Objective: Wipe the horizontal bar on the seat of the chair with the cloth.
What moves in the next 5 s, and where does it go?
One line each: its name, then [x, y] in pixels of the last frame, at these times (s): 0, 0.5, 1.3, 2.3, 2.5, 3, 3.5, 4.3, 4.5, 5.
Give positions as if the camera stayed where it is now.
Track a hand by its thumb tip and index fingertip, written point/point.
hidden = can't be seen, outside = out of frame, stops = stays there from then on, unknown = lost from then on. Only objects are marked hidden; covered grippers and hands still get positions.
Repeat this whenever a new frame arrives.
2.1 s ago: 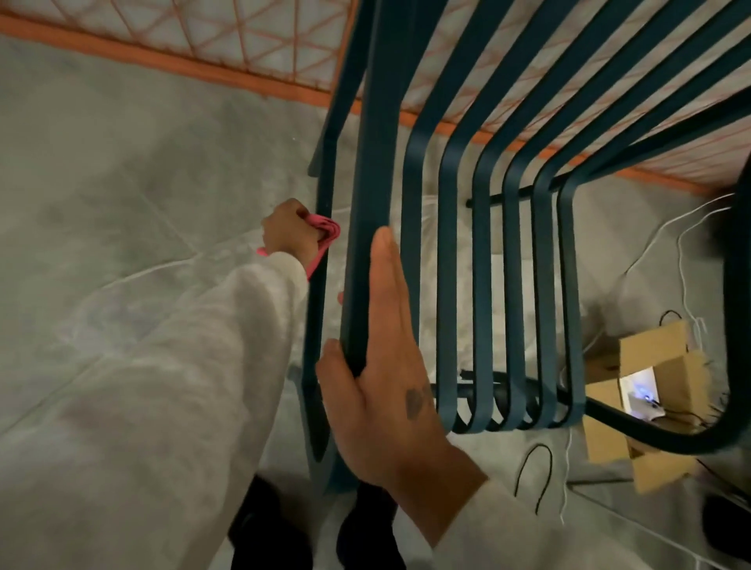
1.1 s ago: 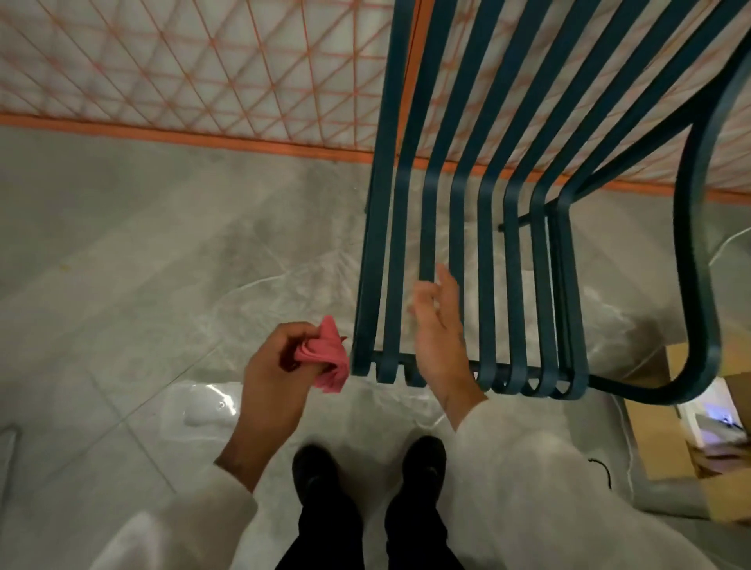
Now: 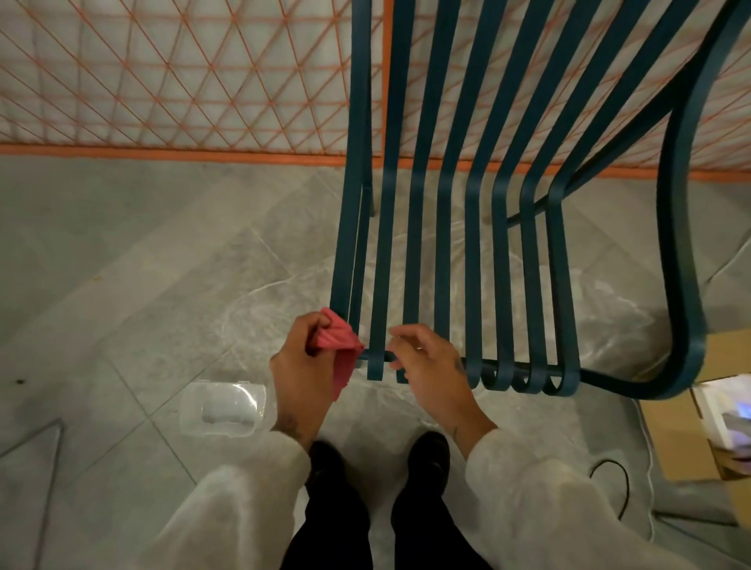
pink cloth: [338, 347] [348, 295] [696, 373] outside [700, 340] [710, 350] [639, 431] [599, 408] [614, 416] [743, 422]
left hand: [332, 332]/[331, 317] [332, 281]/[341, 256] [714, 354]/[716, 346] [688, 338]/[685, 323] [670, 348]/[689, 342] [670, 337]/[680, 349] [645, 368]/[647, 376] [632, 388]/[656, 381] [621, 397]/[643, 382] [735, 373]/[735, 399]
right hand: [395, 334]/[389, 328] [384, 337]/[392, 300] [662, 394]/[705, 377] outside [690, 358]/[702, 325] [706, 370]/[721, 336] [646, 417]/[642, 402] [619, 400]/[600, 386] [636, 406]/[622, 388] outside/[737, 388]

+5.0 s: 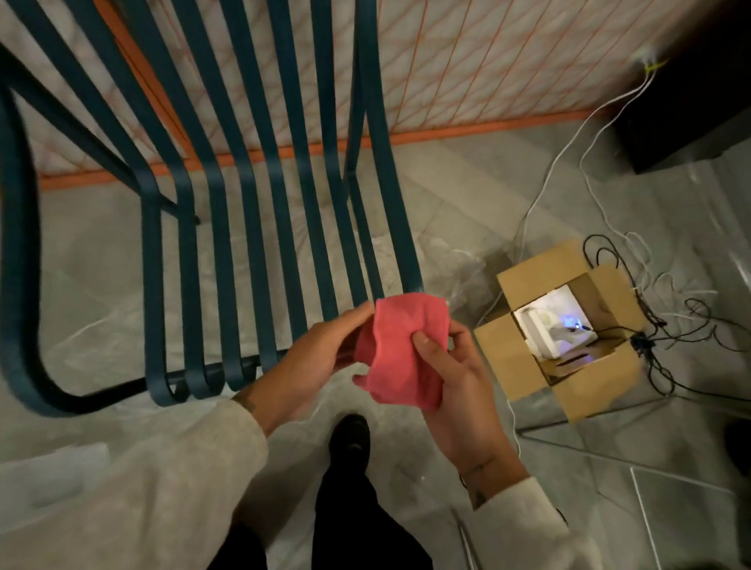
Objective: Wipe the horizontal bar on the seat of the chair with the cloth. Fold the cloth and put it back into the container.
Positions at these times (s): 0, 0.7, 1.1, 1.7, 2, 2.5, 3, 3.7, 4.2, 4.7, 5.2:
pink cloth: [405, 350] [83, 304] hidden hidden hidden hidden hidden hidden hidden hidden hidden
left hand: [376, 307]/[402, 330] [34, 287]/[133, 162] unknown
right hand: [413, 336]/[417, 317] [160, 358]/[155, 146] unknown

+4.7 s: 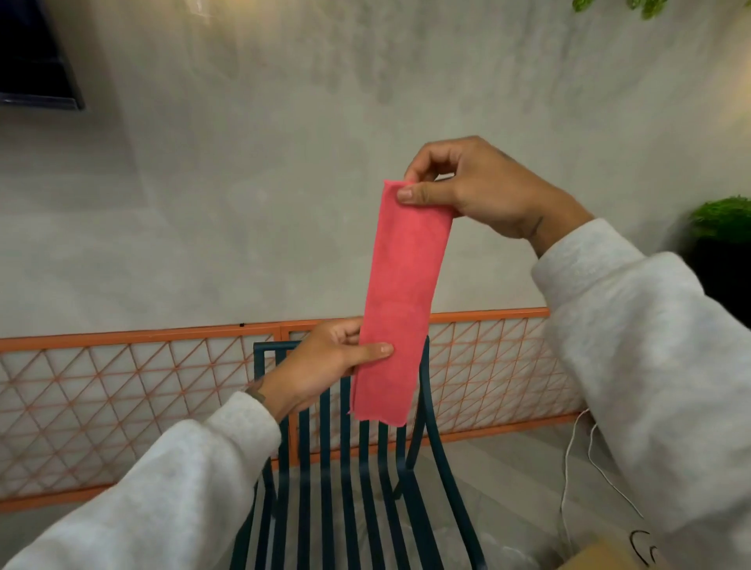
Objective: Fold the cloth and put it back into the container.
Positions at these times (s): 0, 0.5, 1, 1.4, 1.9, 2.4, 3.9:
pink cloth: [401, 301] [399, 289] [375, 365] [373, 358] [372, 350] [383, 325] outside
left hand: [391, 347]/[395, 326] [308, 331]/[316, 329] [353, 311]/[351, 297] [368, 317]/[371, 297] [369, 327]/[369, 290] [362, 298]/[369, 293] outside
right hand: [398, 197]/[407, 190] [479, 227]/[487, 226] [403, 318]/[402, 325] [370, 321]/[373, 328] [396, 330]/[377, 315] [402, 338]/[394, 333] outside

